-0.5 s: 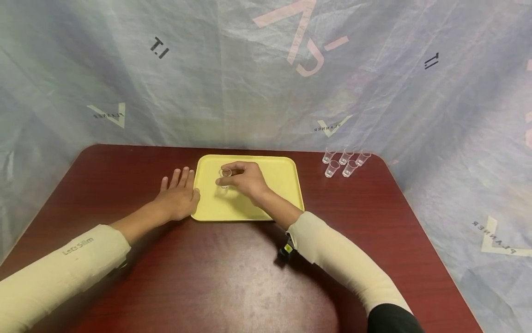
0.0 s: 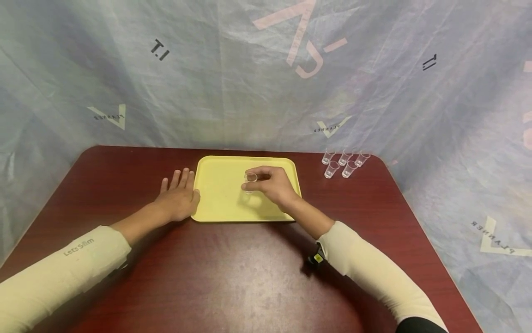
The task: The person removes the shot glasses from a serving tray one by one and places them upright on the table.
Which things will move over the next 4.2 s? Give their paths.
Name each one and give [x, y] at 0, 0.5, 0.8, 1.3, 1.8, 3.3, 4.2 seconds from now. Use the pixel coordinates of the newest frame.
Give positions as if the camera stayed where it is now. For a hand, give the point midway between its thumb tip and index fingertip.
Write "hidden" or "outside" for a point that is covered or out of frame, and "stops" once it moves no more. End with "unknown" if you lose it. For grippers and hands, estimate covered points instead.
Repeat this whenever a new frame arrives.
clear shot glass: [250, 184] [272, 186] [282, 186] [299, 183] [321, 184] [363, 180] [363, 173]
right hand: [244, 180] [268, 180] [278, 180] [296, 178] [318, 178] [363, 174] [361, 167]

